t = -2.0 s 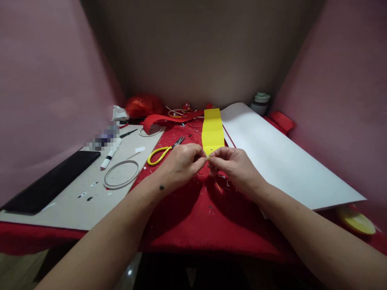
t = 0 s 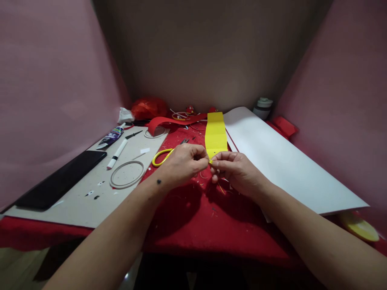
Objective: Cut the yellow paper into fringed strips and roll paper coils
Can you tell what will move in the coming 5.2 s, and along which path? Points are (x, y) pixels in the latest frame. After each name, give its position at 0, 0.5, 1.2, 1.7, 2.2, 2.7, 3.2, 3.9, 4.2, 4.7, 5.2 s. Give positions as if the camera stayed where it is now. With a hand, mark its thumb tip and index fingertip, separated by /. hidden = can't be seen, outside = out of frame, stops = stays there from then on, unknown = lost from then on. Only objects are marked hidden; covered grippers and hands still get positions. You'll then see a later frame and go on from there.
left hand: (206, 161)/(206, 168) (209, 159)/(207, 169) (211, 162)/(209, 167) (212, 165)/(208, 170) stops

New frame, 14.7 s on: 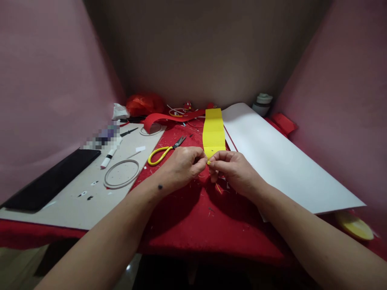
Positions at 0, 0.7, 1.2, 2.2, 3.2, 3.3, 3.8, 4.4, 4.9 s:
small yellow paper coil: (209, 162) (210, 163) (209, 161) (211, 152) (208, 156) (209, 157) (210, 158) (210, 162) (212, 161)
left hand: (203, 160)/(205, 167) (200, 155)/(201, 161) (202, 151)/(200, 160) (211, 153)/(208, 159) (209, 155)/(206, 160) (210, 155)/(206, 159) (207, 155)/(208, 159) (207, 160)/(211, 163) (211, 159)/(213, 163)
right hand: (211, 165)/(212, 167) (212, 166)/(214, 164) (211, 166)/(213, 163) (215, 154)/(217, 152) (211, 158)/(214, 158) (210, 157)/(213, 159) (211, 158)/(214, 159) (211, 163)/(211, 164) (213, 163)/(211, 165)

